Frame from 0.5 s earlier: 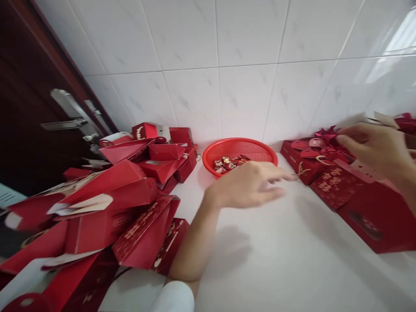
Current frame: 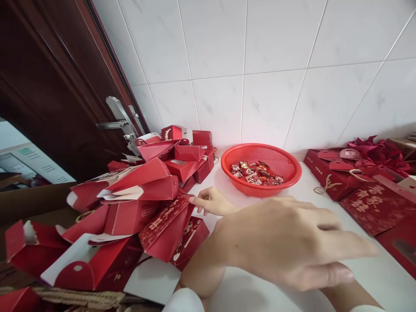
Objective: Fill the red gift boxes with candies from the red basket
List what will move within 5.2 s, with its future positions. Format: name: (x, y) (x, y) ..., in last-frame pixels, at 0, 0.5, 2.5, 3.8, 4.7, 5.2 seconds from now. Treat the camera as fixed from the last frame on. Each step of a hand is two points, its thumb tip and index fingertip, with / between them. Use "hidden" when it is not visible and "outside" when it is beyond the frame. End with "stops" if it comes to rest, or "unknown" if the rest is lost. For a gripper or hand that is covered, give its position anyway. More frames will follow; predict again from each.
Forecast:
red floral gift box with gold characters: (166, 227) hidden (249, 208) (256, 215) stops
left hand: (360, 277)/(386, 259) (276, 187)/(289, 174) (265, 180)/(268, 179) (256, 188)/(261, 190) (263, 170)/(266, 157) (270, 172)/(272, 164)
right hand: (186, 199)/(197, 208) (250, 168)/(253, 175) (264, 187)/(259, 181) (271, 156)/(274, 159) (266, 155)/(265, 160) (268, 151)/(262, 158)

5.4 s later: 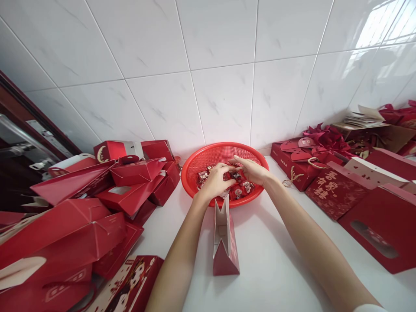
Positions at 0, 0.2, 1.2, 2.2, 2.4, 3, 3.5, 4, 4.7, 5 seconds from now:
handful of red wrapped candies: hidden hidden hidden hidden hidden (246, 164) (249, 158) (251, 155) (236, 153) (238, 157)
left hand: (235, 180)/(239, 170) (234, 178)/(238, 169) (230, 166)/(233, 169) (232, 174)/(231, 166) (233, 174)/(229, 166) (233, 186)/(235, 185) (233, 188)/(233, 185) (256, 160)/(247, 164) (232, 147)/(230, 147) (219, 170)/(222, 163)
right hand: (232, 155)/(228, 164) (232, 155)/(228, 163) (234, 160)/(242, 162) (230, 165)/(229, 167) (228, 172)/(228, 169) (241, 157)/(245, 157) (246, 153)/(249, 153) (254, 146)/(258, 149) (238, 148)/(241, 149) (239, 158)/(242, 154)

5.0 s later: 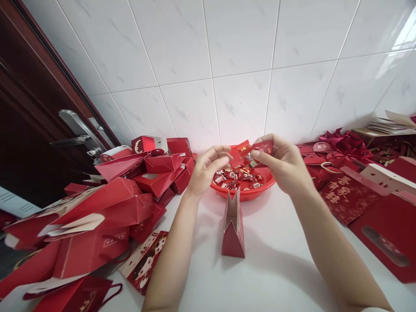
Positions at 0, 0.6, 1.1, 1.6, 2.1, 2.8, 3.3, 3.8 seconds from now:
red floral gift box with gold characters: (233, 227) (250, 229) (253, 219) (249, 213) (249, 211) (250, 208) (244, 193) (249, 188)
handful of red wrapped candies: (250, 153) (247, 183) (256, 179) (252, 185) hidden hidden hidden hidden
left hand: (233, 162)/(236, 158) (238, 199)/(238, 202) (241, 197)/(241, 197) (238, 206)/(240, 196) (238, 206)/(241, 194) (236, 194)/(248, 185) (233, 169)/(237, 171) (233, 168)/(235, 154)
right hand: (251, 153)/(254, 150) (245, 188)/(245, 188) (252, 182)/(250, 183) (252, 188)/(248, 189) unknown

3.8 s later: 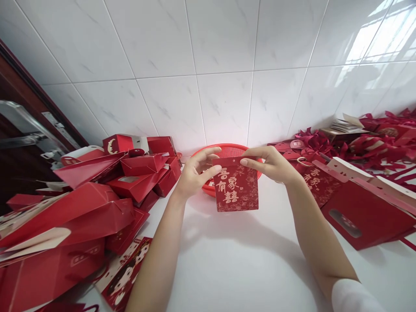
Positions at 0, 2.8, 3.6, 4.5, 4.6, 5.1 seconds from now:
red floral gift box with gold characters: (237, 184) (305, 186) stops
red and cream gift box with cartoon couple: (125, 274) (249, 222) (222, 212) (222, 222) stops
left hand: (221, 165)/(221, 152) (200, 195)/(211, 187) (211, 176)/(196, 191) (222, 172)/(223, 175) (224, 184)/(223, 182) (223, 196)/(225, 189)
right hand: (242, 159)/(244, 167) (240, 206)/(248, 210) (236, 205)/(234, 210) (235, 191)/(232, 187) (236, 192)/(230, 189) (237, 190)/(226, 189)

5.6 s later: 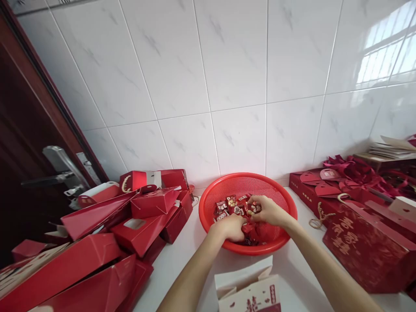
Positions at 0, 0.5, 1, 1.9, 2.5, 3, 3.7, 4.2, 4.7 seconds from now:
handful of red and white wrapped candies: (254, 208) (261, 201) (266, 196) (268, 193) (265, 196) (256, 206) (253, 203) (253, 200) (242, 201)
right hand: (253, 218)/(249, 210) (251, 210)/(254, 198) (258, 200)/(259, 189) (262, 197)/(262, 187) (260, 201)/(257, 190) (257, 208)/(247, 203) (255, 205)/(246, 196) (253, 201)/(248, 196) (250, 195)/(250, 194)

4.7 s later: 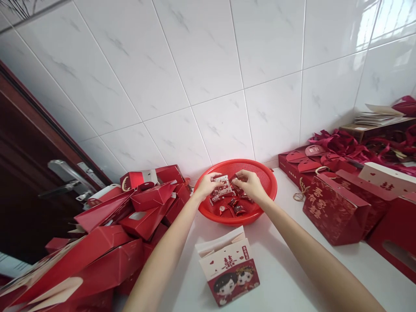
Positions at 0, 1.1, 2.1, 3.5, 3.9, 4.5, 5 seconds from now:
red and cream gift box with cartoon couple: (229, 268) (229, 268) (229, 268) (229, 268) (229, 268) (229, 268) (220, 241)
handful of red and white wrapped candies: (228, 186) (236, 180) (224, 200) (229, 198) (230, 197) (238, 192) (240, 193)
left hand: (226, 186)/(225, 177) (223, 174)/(226, 179) (207, 183)/(214, 184) (214, 189)/(221, 194) (226, 197)/(227, 197) (210, 258)/(211, 249) (208, 214)/(222, 216)
right hand: (233, 180)/(234, 179) (238, 165)/(240, 170) (216, 186)/(222, 194) (218, 186)/(224, 191) (223, 185)/(225, 191) (228, 181)/(233, 186) (231, 187)/(234, 190)

